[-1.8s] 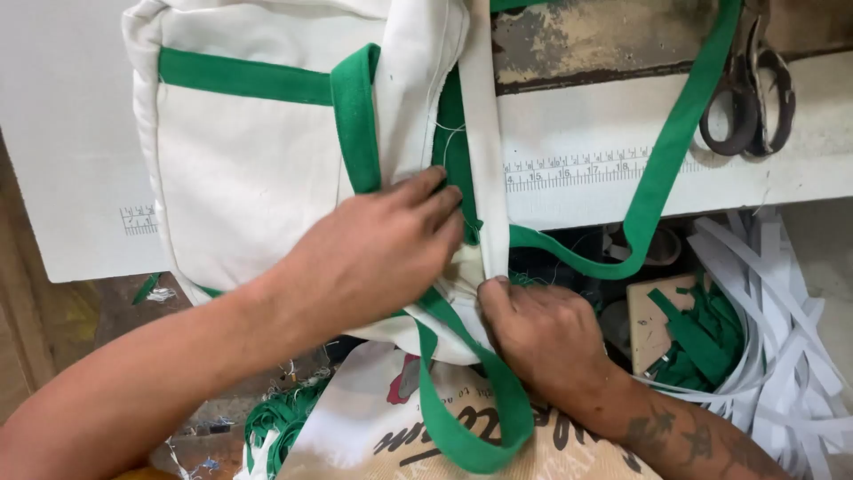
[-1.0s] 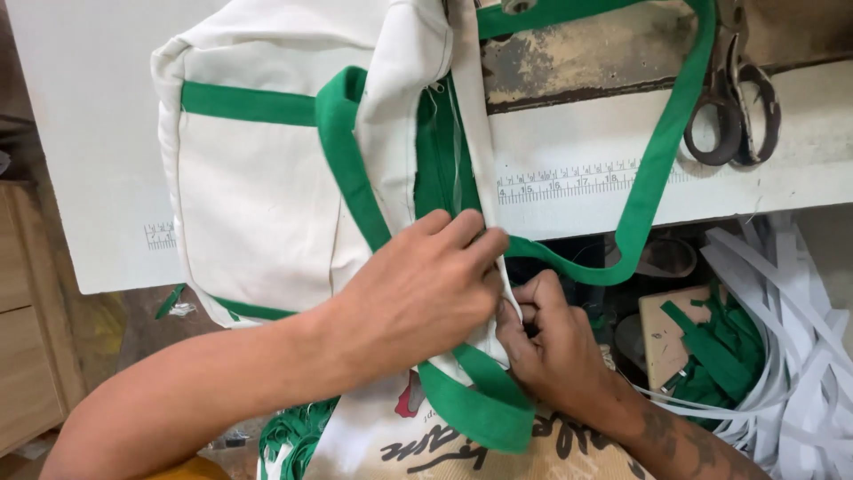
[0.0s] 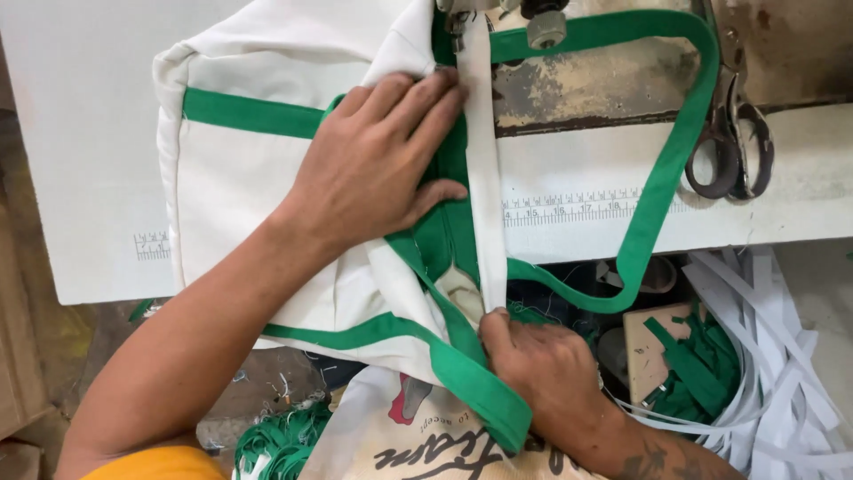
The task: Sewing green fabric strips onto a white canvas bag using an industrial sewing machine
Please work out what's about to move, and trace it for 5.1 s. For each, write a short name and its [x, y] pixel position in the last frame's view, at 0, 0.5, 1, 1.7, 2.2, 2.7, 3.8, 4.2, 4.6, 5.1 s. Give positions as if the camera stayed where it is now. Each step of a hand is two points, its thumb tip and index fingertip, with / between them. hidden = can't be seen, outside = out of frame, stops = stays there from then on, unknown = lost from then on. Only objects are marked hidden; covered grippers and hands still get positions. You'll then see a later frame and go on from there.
left hand: [474, 194]/[465, 86] [479, 202]/[453, 105] [477, 188]/[467, 101] [470, 185]/[457, 104] [468, 186]/[461, 101] [466, 184]/[462, 98] [462, 198]/[463, 110] [463, 210]/[463, 121] [450, 270]/[454, 230] [436, 297]/[456, 273]
right hand: [487, 330]/[498, 332] [516, 355]/[523, 347] [495, 305]/[519, 307] [473, 151]/[462, 69] [528, 30]/outside [825, 111]/[847, 81] [572, 49]/[579, 50] [527, 42]/[557, 13] [549, 32]/[547, 11] [491, 325]/[508, 322]

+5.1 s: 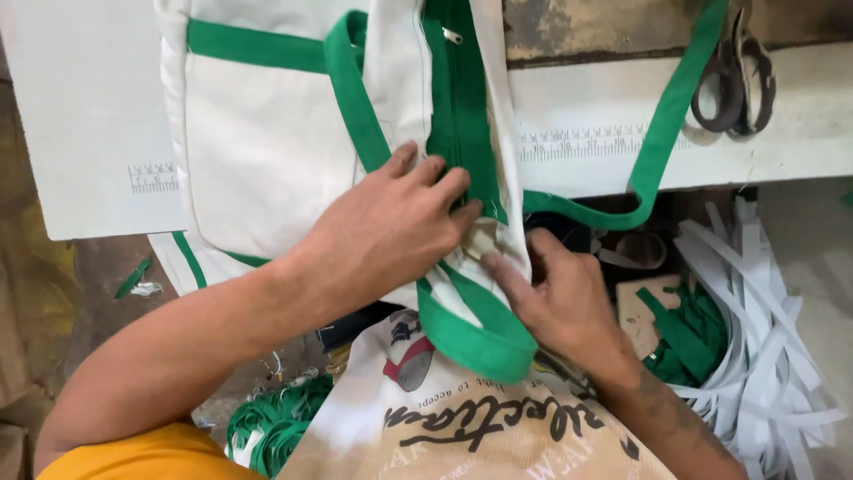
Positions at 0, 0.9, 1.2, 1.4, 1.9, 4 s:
left hand: [440, 231]/[461, 206] [431, 244]/[468, 214] [436, 244]/[488, 207] [434, 247]/[471, 217] [485, 181]/[478, 123] [440, 262]/[395, 271]
right hand: [495, 262]/[511, 263] [506, 281]/[527, 273] [498, 282]/[510, 271] [517, 272]/[536, 262] [517, 256]/[523, 273] [486, 272]/[507, 271]

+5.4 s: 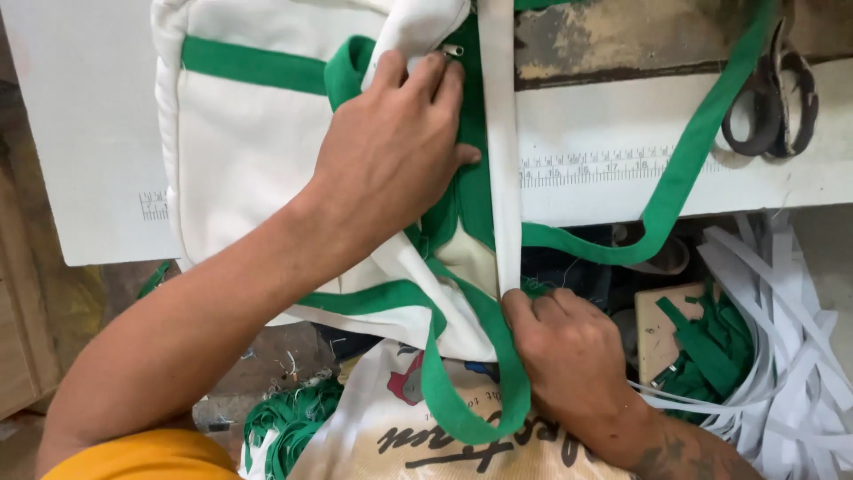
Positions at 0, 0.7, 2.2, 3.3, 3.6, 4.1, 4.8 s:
white canvas bag with green straps: [340, 167] [332, 152] [333, 128] [325, 110] [330, 97] stops
left hand: [476, 159]/[446, 72] [487, 166]/[486, 73] [476, 141]/[483, 36] [510, 393]/[474, 272] [468, 199]/[481, 155] [466, 203]/[474, 172] [448, 211]/[488, 167]
right hand: [519, 317]/[524, 324] [519, 305]/[517, 288] [489, 130]/[478, 29] [555, 207]/[575, 199] [513, 225]/[523, 245] [510, 237]/[530, 239] [495, 244]/[491, 237]

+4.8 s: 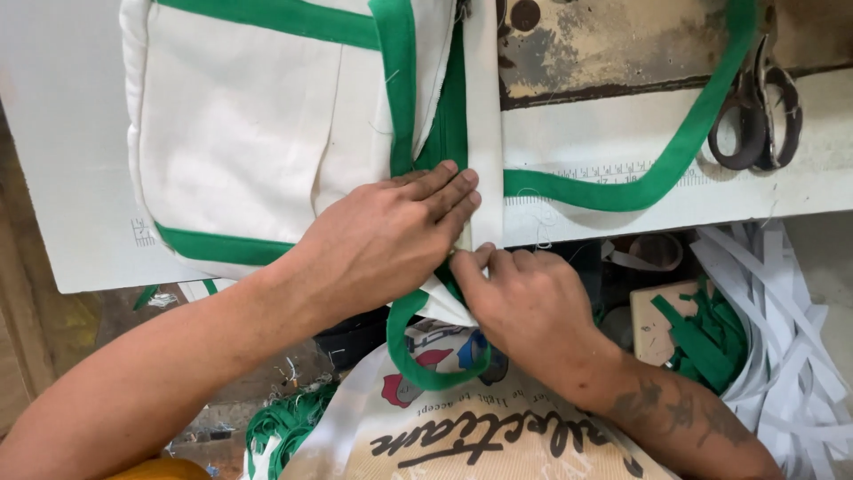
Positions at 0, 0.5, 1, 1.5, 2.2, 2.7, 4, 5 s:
white canvas bag with green straps: [324, 133] [327, 133] [321, 139] [319, 131] [326, 141] [319, 132] [321, 121] [306, 38]
left hand: [441, 236]/[479, 192] [441, 220]/[478, 182] [435, 234]/[471, 188] [434, 239]/[478, 195] [405, 176]/[424, 187] [436, 219]/[467, 172] [475, 190]/[458, 95] [377, 206]/[445, 182]
right hand: [488, 266]/[485, 259] [495, 274]/[518, 292] [484, 279]/[501, 301] [482, 281]/[504, 296] [479, 228]/[470, 152] [480, 227]/[472, 150] [502, 207]/[476, 158] [479, 133]/[467, 65]

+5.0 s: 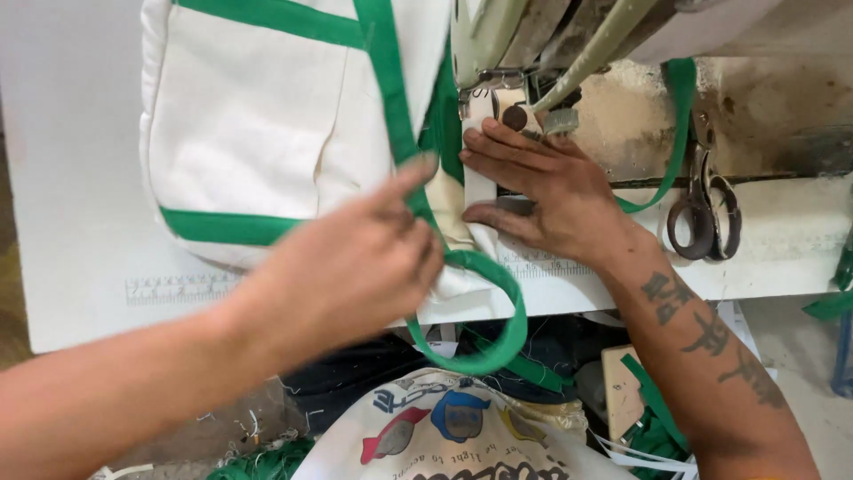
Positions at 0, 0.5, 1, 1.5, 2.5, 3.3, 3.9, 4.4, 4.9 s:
white canvas bag with green straps: [320, 127] [334, 166] [327, 169] [328, 163] [325, 188] [314, 168] [309, 149] [305, 114] [313, 103]
left hand: [375, 279]/[441, 261] [478, 246]/[494, 217] [449, 247]/[469, 194] [448, 226]/[464, 178] [452, 270]/[460, 253] [458, 255]/[468, 192] [447, 235]/[466, 180] [444, 189]/[461, 132] [440, 177]/[464, 120]
right hand: [470, 214]/[462, 159] [464, 273]/[494, 231] [499, 276]/[505, 280] [490, 283]/[491, 278] [474, 265]/[481, 250] [478, 250]/[482, 184] [479, 234]/[473, 174] [476, 189]/[464, 130] [813, 151]/[822, 142]

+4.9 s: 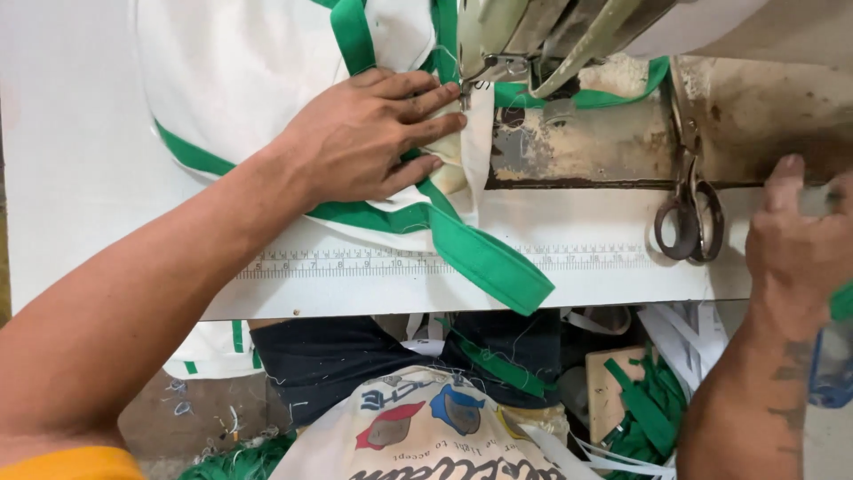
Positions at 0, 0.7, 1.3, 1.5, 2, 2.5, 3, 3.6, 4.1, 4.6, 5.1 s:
white canvas bag with green straps: [320, 87] [282, 136] [298, 180] [302, 187] [285, 200] [294, 186] [291, 192] [282, 168] [302, 202] [295, 204] [281, 175]
left hand: [441, 168]/[466, 114] [403, 370]/[386, 376] [383, 270]/[382, 202] [461, 229]/[503, 196] [418, 207]/[405, 190] [406, 202]/[442, 152] [435, 231]/[468, 166] [417, 163]/[477, 149] [425, 216]/[467, 169] [433, 221]/[474, 166] [418, 198]/[473, 147]
right hand: [793, 162]/[801, 155] [441, 377]/[404, 288] [433, 474]/[435, 358] [530, 443]/[503, 397] [537, 389]/[512, 371] [504, 240]/[520, 230] [503, 216]/[511, 230] [474, 248]/[487, 228] [483, 205]/[486, 162] [465, 216]/[471, 165] [465, 209]/[467, 150]

